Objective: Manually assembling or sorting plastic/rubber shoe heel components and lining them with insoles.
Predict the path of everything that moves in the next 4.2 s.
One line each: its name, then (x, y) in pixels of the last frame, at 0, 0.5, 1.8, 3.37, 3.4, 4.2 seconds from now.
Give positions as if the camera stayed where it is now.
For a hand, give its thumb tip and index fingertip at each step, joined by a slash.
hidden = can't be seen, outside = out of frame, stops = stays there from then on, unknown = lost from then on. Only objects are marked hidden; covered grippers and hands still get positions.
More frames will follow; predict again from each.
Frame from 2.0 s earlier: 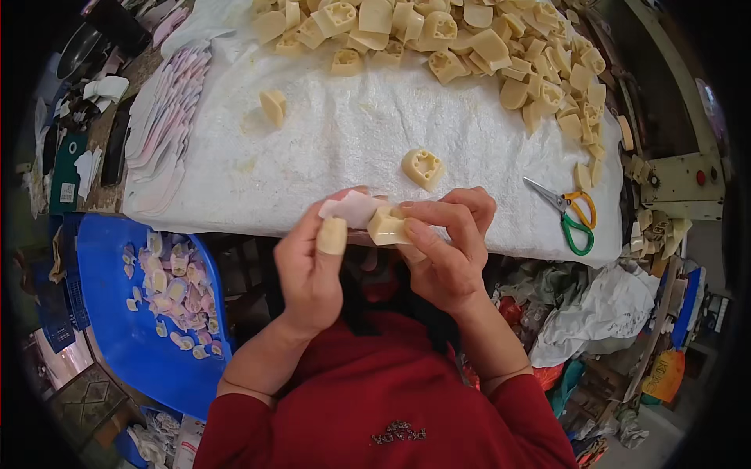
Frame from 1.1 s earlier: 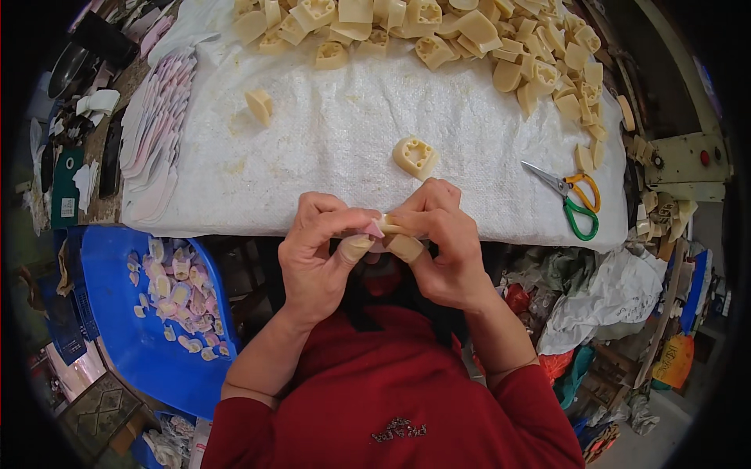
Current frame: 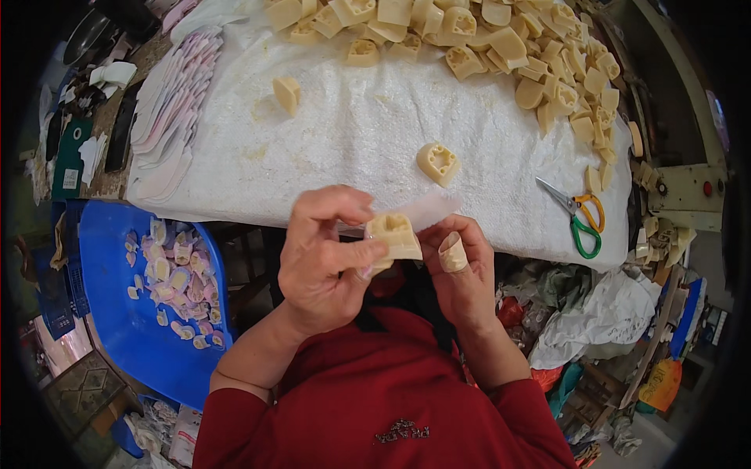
beige plastic shoe heel: (393, 237) (419, 239) (414, 229) (415, 267) (417, 270) (399, 241)
pink heel covering strip: (425, 211) (431, 235) (398, 231) (400, 249) (399, 253) (382, 225)
left hand: (384, 245)/(380, 247) (402, 258)/(406, 256) (410, 235)/(406, 225) (397, 260)/(411, 197) (398, 263)/(411, 196) (376, 241)/(387, 179)
right hand: (441, 239)/(426, 223) (448, 242)/(425, 224) (421, 232)/(424, 218) (426, 235)/(399, 230) (419, 235)/(398, 235) (417, 243)/(394, 197)

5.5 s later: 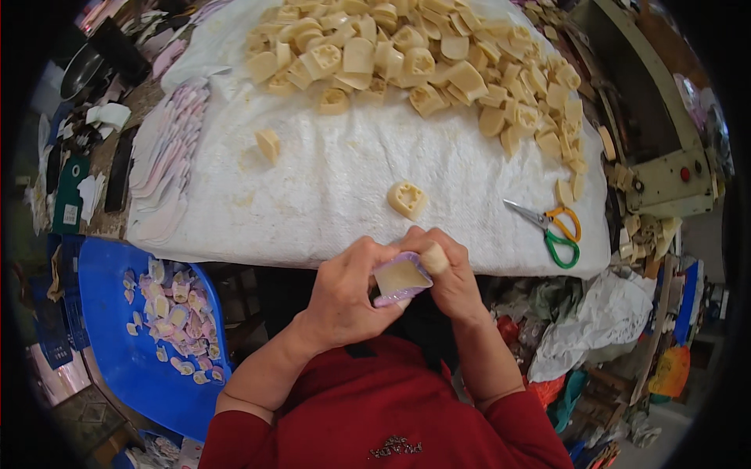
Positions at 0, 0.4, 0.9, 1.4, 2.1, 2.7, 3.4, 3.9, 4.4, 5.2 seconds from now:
beige plastic shoe heel: (399, 278) (395, 268) (383, 263) (376, 264) (382, 267) (390, 268) (391, 266) (388, 253) (317, 257) (162, 309)
pink heel covering strip: (401, 293) (400, 286) (387, 283) (382, 284) (390, 284) (397, 285) (397, 284) (403, 259) (334, 259) hidden
beige plastic shoe heel: (407, 199) (407, 199) (407, 199) (407, 199) (407, 199) (407, 199) (407, 199) (407, 199) (410, 195) (324, 112)
left hand: (402, 287)/(394, 252) (407, 275)/(389, 248) (404, 268)/(371, 251) (397, 268)/(363, 252) (400, 272)/(368, 252) (404, 276)/(378, 253) (404, 273)/(381, 254) (396, 266)/(371, 240) (338, 265)/(304, 244) (194, 322)/(172, 301)
right hand: (413, 253)/(400, 255) (413, 237)/(392, 239) (396, 246)/(381, 229) (390, 257)/(376, 233) (410, 244)/(383, 234) (408, 239)/(388, 239) (406, 239)/(388, 239) (414, 227)/(390, 228) (415, 211)/(422, 181) (324, 133)/(321, 103)

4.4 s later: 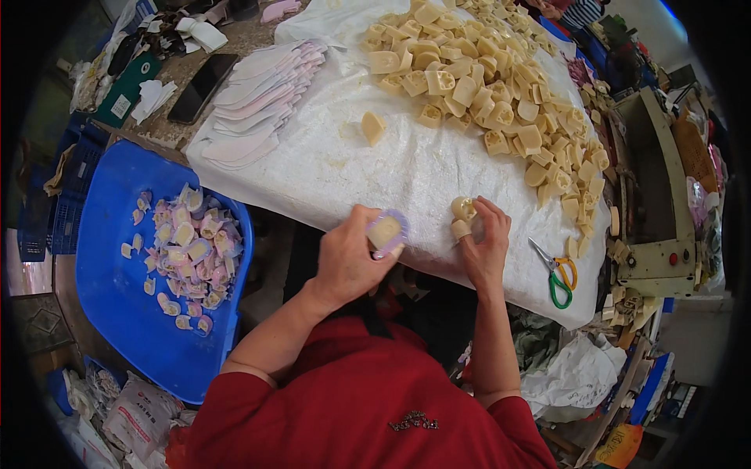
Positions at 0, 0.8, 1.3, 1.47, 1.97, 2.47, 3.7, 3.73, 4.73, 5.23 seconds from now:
beige plastic shoe heel: (384, 232) (184, 237) hidden hidden hidden hidden hidden hidden hidden hidden
beige plastic shoe heel: (464, 210) (426, 121) (411, 129) hidden hidden hidden hidden hidden hidden hidden
beige plastic shoe heel: (372, 128) (372, 128) (416, 114) hidden hidden hidden hidden hidden hidden hidden
pile of beige plastic shoe heels: (493, 94) (493, 94) (493, 94) (493, 94) (493, 94) (481, 94) (497, 123) stops
left hand: (397, 245)/(378, 218) (212, 262)/(199, 233) (225, 222)/(221, 204) (228, 187)/(217, 164) (331, 116)/(338, 84) (476, 69)/(490, 48) (463, 129)/(471, 116) (462, 129)/(472, 116) (437, 170)/(468, 160) (481, 171)/(512, 159)
right hand: (462, 224)/(476, 203) (421, 137)/(426, 113) (412, 138)/(418, 112) (493, 137)/(499, 106) (532, 120)/(539, 96) (531, 66)/(527, 56) (487, 166)/(508, 126) (488, 168)/(512, 131) (518, 187)/(533, 151) (515, 189)/(532, 161)

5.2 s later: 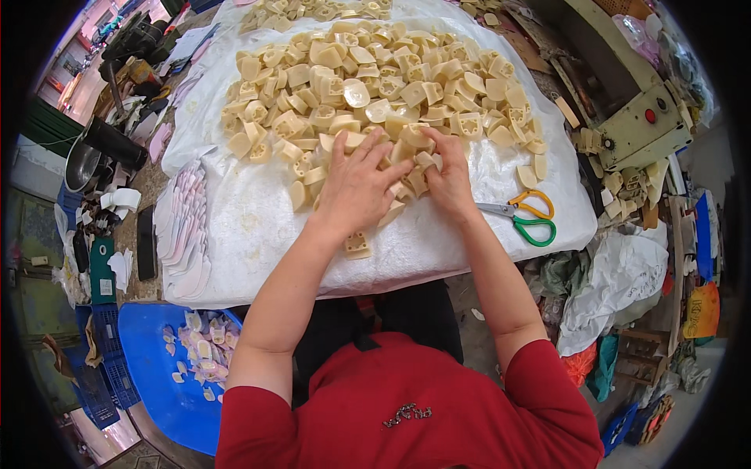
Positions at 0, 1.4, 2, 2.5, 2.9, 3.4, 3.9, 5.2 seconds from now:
pile of beige plastic shoe heels: (381, 106) (379, 104) (378, 104) (381, 100) (377, 105) (378, 105) (378, 104) (356, 108)
left hand: (376, 175)/(397, 144) (355, 140)/(367, 141) (357, 176)/(365, 141) (357, 168)/(353, 114) (341, 164)/(343, 137) (356, 163)/(365, 124) (385, 130)/(389, 105) (390, 128)/(411, 126)
right hand: (428, 162)/(425, 127) (385, 170)/(385, 126) (447, 112)/(462, 78) (381, 144)/(374, 101) (429, 110)/(442, 90) (408, 152)/(400, 115) (396, 147)/(402, 102) (444, 117)/(436, 103)

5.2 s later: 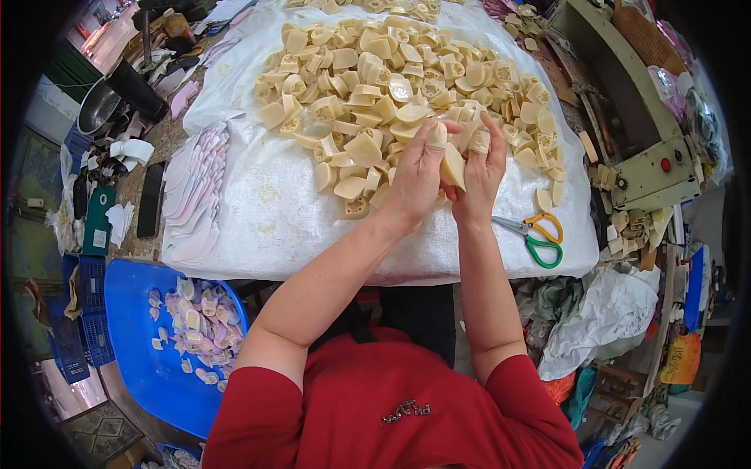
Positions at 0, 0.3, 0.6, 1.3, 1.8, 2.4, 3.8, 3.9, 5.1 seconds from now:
pile of beige plastic shoe heels: (401, 103) (405, 102) (409, 103) (413, 105) (408, 103) (404, 101) (379, 89) (380, 90) (369, 90)
left hand: (439, 129)/(457, 132) (459, 143)/(459, 112) (488, 198)/(485, 145) (362, 127)/(379, 132) (376, 177)/(390, 147) (425, 161)/(429, 112) (384, 93)/(377, 71) (384, 92)/(378, 74) (379, 100)/(396, 101)
right hand: (487, 129)/(480, 115) (500, 134)/(492, 124) (487, 156)/(464, 154) (441, 184)/(430, 182) (423, 157)/(411, 143) (435, 136)/(438, 135) (412, 108)/(389, 76) (412, 109)/(389, 78) (379, 123)/(386, 104)

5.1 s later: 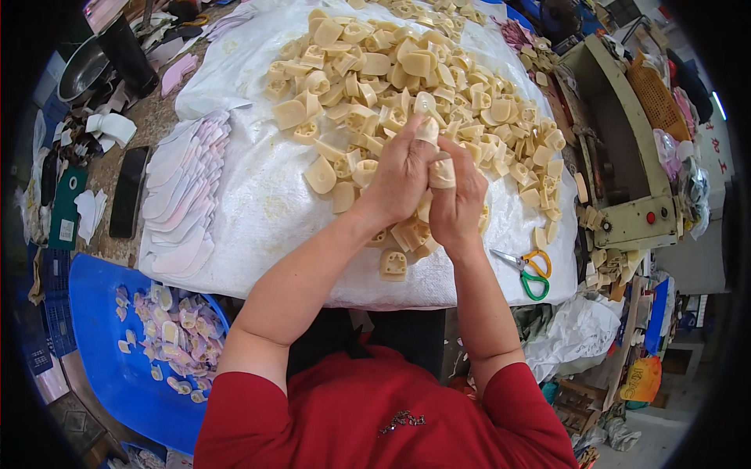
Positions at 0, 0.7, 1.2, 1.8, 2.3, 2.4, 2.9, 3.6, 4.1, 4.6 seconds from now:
left hand: (427, 129)/(435, 129) (378, 170)/(395, 154) (322, 124)/(322, 93) (355, 145)/(372, 135) (411, 148)/(421, 122) (401, 103)/(403, 74) (431, 153)/(435, 123) (338, 139)/(350, 125) (342, 153)/(360, 124) (347, 150)/(358, 115)
right hand: (430, 158)/(432, 134) (452, 126)/(450, 103) (397, 118)/(388, 110) (403, 138)/(374, 116) (466, 82)/(454, 72) (467, 95)/(451, 86) (457, 116)/(463, 134) (372, 109)/(355, 93) (388, 134)/(378, 123) (394, 131)/(390, 108)

